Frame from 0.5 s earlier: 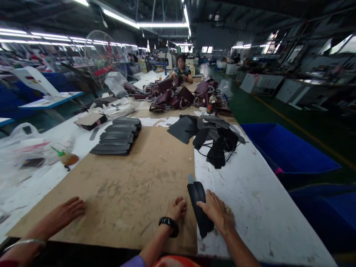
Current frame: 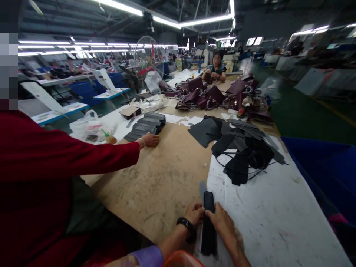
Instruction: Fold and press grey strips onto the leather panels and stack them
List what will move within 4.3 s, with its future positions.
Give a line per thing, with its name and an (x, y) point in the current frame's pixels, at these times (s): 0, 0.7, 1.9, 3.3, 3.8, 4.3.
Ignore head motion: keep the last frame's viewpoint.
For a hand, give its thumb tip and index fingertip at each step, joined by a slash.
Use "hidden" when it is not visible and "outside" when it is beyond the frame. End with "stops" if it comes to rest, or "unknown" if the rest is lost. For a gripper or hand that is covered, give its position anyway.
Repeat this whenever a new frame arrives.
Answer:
black leather panel with grey strip: (208, 219) (206, 210) (203, 201) (201, 207) stops
right hand: (209, 210)/(213, 206) (207, 204)/(211, 194) (206, 201)/(210, 195) (228, 239)/(232, 220) unknown

